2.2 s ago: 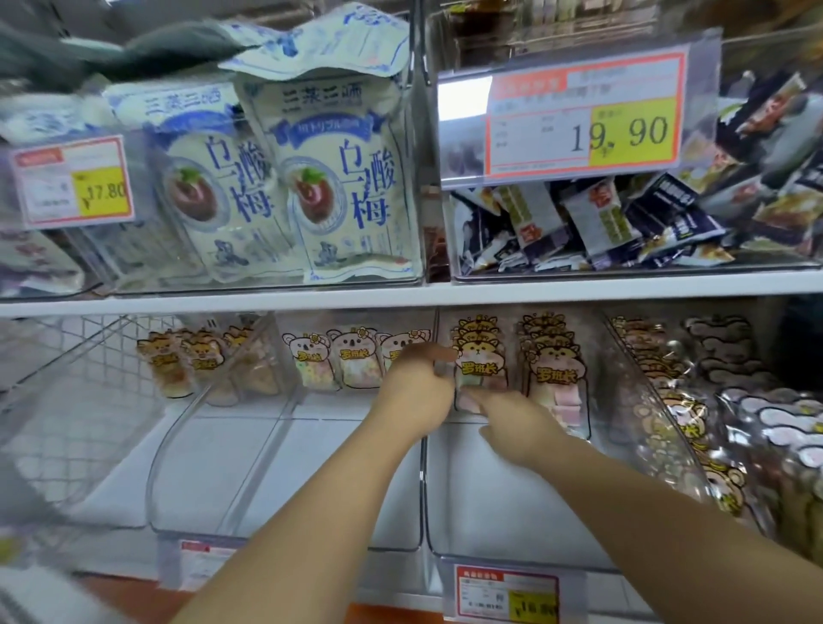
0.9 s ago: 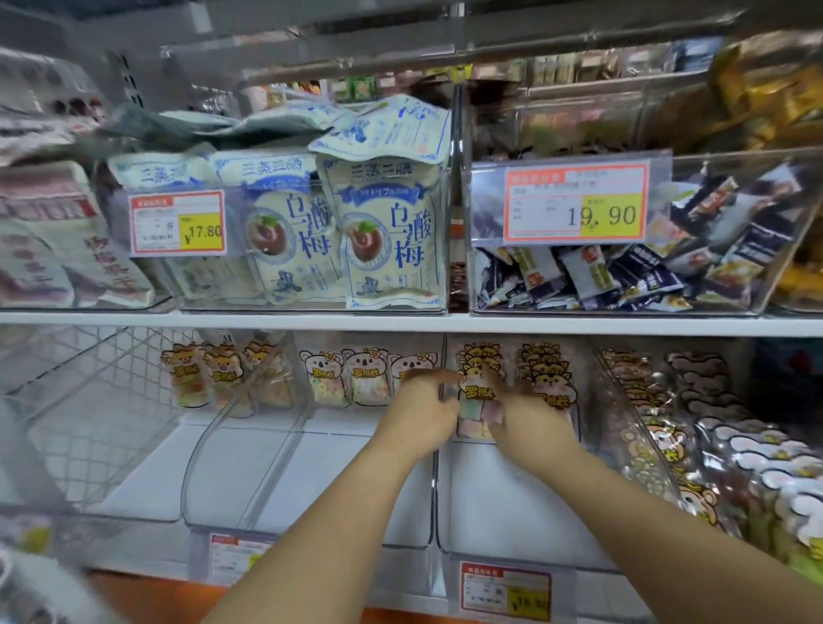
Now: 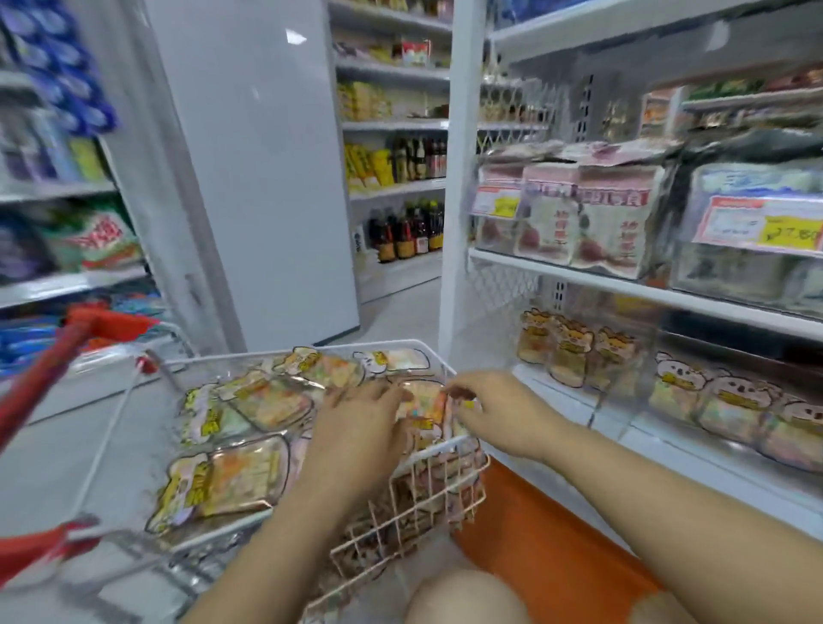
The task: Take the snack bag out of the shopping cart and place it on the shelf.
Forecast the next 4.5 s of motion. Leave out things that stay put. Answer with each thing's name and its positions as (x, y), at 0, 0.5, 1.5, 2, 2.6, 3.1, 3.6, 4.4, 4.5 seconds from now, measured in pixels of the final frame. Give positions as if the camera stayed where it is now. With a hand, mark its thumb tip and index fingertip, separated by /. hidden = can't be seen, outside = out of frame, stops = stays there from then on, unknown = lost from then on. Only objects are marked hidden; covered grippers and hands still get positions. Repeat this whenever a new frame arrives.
koala ring candy bag: hidden hidden (328, 356) (275, 369) (283, 385) (247, 386) (354, 392) (736, 417) (752, 412)
koala ring candy bag: (392, 360) (392, 360) (370, 367) (359, 371) (385, 322) (348, 355) (387, 378) (774, 439) (789, 433)
tiger pink marshmallow bag: hidden hidden hidden hidden (384, 360) (361, 409) stops
left hand: (408, 417)/(413, 390) (392, 425)/(391, 415) (307, 364)/(270, 336) (282, 375)/(278, 359) (288, 388)/(272, 372) (256, 402)/(234, 363) (405, 403)/(385, 373) (758, 459)/(730, 383) (770, 456)/(745, 394)
right hand: (454, 411)/(440, 397) (400, 431)/(409, 395) (349, 363)/(343, 366) (381, 396)/(368, 367) (398, 352)/(405, 354) (350, 362)/(344, 356) (412, 387)/(381, 362) (766, 450)/(760, 411) (786, 439)/(789, 419)

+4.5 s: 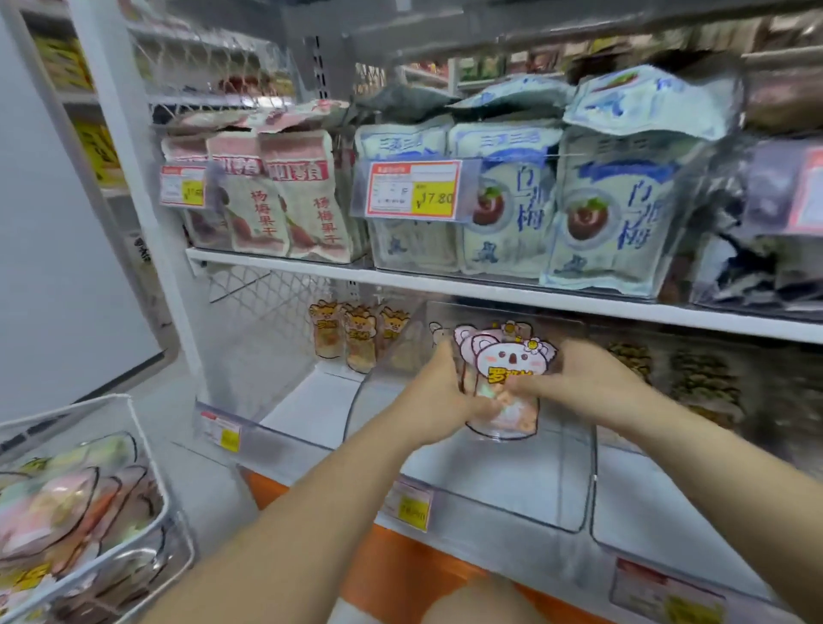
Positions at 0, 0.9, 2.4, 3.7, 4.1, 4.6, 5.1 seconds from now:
koala ring candy bag: (481, 373) (529, 383) hidden hidden hidden hidden hidden
koala ring candy bag: (507, 386) (539, 392) hidden hidden hidden hidden hidden
tiger pink marshmallow bag: (32, 512) hidden (81, 499) outside outside outside outside
left hand: (498, 411)/(477, 355) (534, 406)/(504, 371) (59, 502)/(56, 478) outside outside outside outside
right hand: (502, 394)/(507, 371) (560, 355)/(553, 344) (66, 477)/(75, 464) outside outside outside outside

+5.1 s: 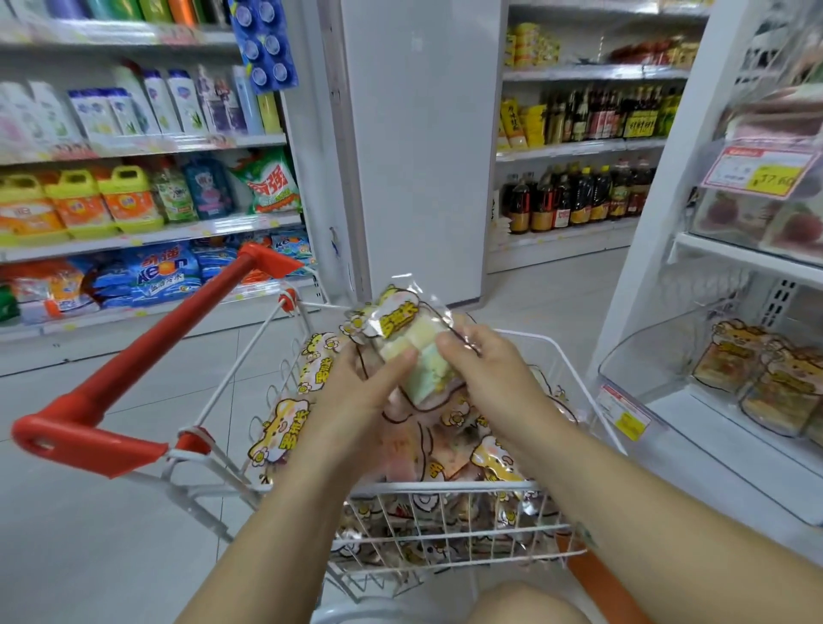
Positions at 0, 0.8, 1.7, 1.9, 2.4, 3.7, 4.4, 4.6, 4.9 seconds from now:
tiger pink marshmallow bag: (392, 364) (291, 334) (308, 327) (325, 317) (628, 386) hidden outside outside outside
tiger green-yellow marshmallow bag: (411, 345) (319, 323) (345, 326) (362, 315) (678, 411) hidden outside outside outside
tiger pink-green marshmallow bag: hidden hidden (439, 315) (473, 267) (768, 430) hidden outside outside outside
left hand: (417, 354)/(395, 338) (326, 331)/(300, 318) (349, 329)/(309, 308) (373, 316)/(328, 292) (704, 407)/(634, 364) outside outside outside outside
right hand: (439, 333)/(431, 337) (398, 338)/(421, 340) (432, 322)/(456, 296) (466, 273)/(484, 257) (738, 419)/(713, 403) unknown

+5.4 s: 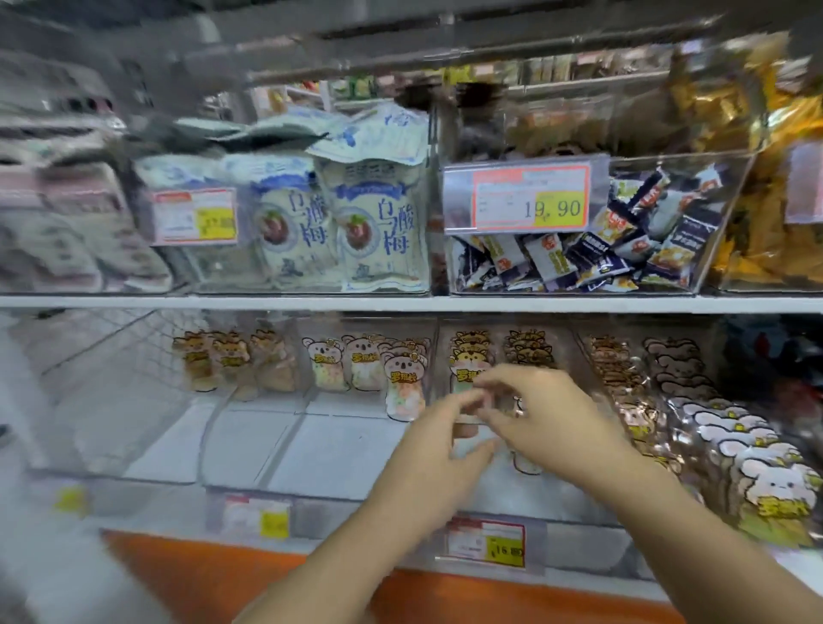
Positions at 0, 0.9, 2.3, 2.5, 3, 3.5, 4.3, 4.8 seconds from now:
left hand: (494, 440)/(494, 391) outside outside outside unknown
right hand: (478, 414)/(467, 387) outside outside outside outside outside outside outside

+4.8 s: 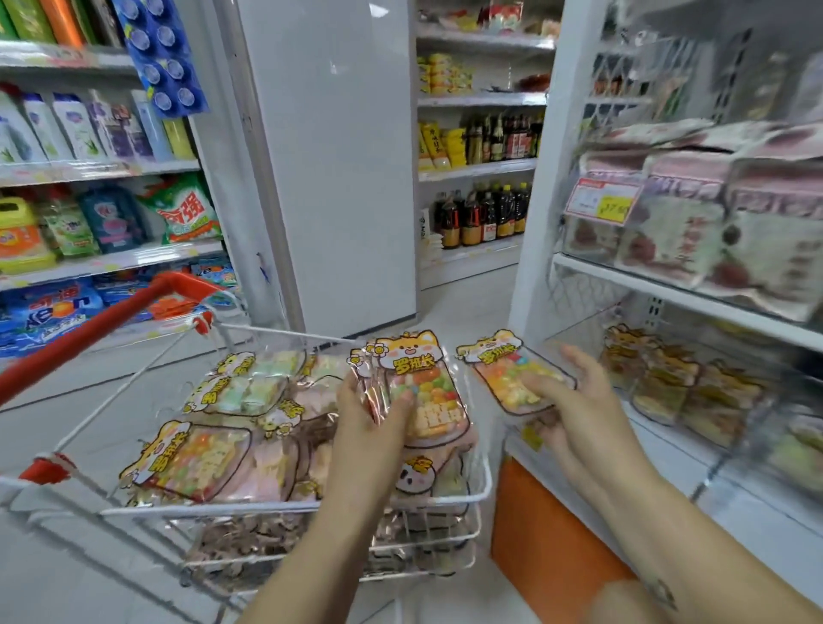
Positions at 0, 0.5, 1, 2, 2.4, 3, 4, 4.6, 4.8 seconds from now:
fox jelly bean bag: (370, 386) (551, 399) (633, 362) (704, 401) (711, 402) (710, 401) hidden hidden hidden
fox jelly bean bag: (401, 390) (568, 406) (643, 369) (704, 406) (711, 407) (709, 406) hidden hidden hidden
fox jelly bean bag: (424, 390) (586, 416) (658, 375) (705, 411) (710, 412) (708, 412) hidden hidden hidden
fox jelly bean bag: (517, 374) (629, 421) (679, 389) (705, 420) (710, 421) (708, 420) hidden hidden hidden
left hand: (413, 384)/(365, 356) (602, 396)/(566, 386) (666, 391)/(646, 362) (701, 426)/(668, 389) (699, 420)/(676, 390) (704, 415)/(667, 381) (332, 433)/(335, 402) (335, 445)/(330, 416) (315, 425)/(312, 390)
right hand: (520, 379)/(544, 349) (630, 436)/(646, 419) (692, 387)/(702, 364) (707, 390)/(732, 388) (738, 387)/(748, 402) (730, 387)/(715, 372) (387, 468)/(394, 413) (345, 436)/(313, 400) (346, 406)/(334, 398)

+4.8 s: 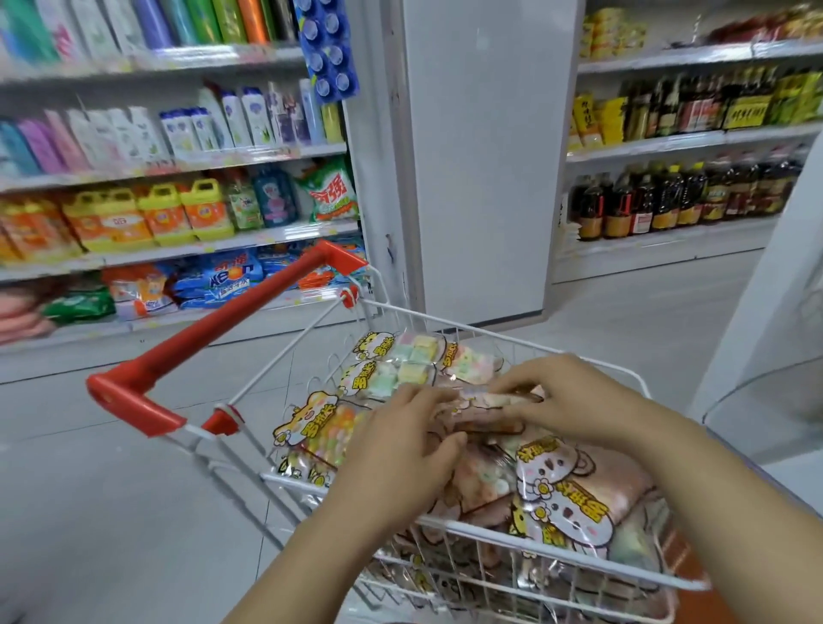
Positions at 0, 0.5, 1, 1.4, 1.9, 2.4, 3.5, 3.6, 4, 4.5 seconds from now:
tiger pink-yellow marshmallow bag: (482, 409) (483, 353) (447, 378) (447, 384) (493, 408) (646, 454) outside outside hidden hidden
tiger pastel marshmallow bag: (404, 349) (404, 349) (404, 337) (415, 322) (456, 295) (538, 311) outside outside hidden hidden
left hand: (467, 429)/(463, 387) (436, 405)/(442, 379) (387, 345)/(364, 325) (412, 321)/(399, 316) (469, 347)/(473, 290) (537, 311)/(526, 300) outside outside unknown
right hand: (495, 411)/(480, 399) (502, 352)/(505, 353) (480, 413)/(466, 402) (460, 400)/(455, 377) (469, 423)/(473, 352) (610, 456)/(594, 392) outside outside unknown

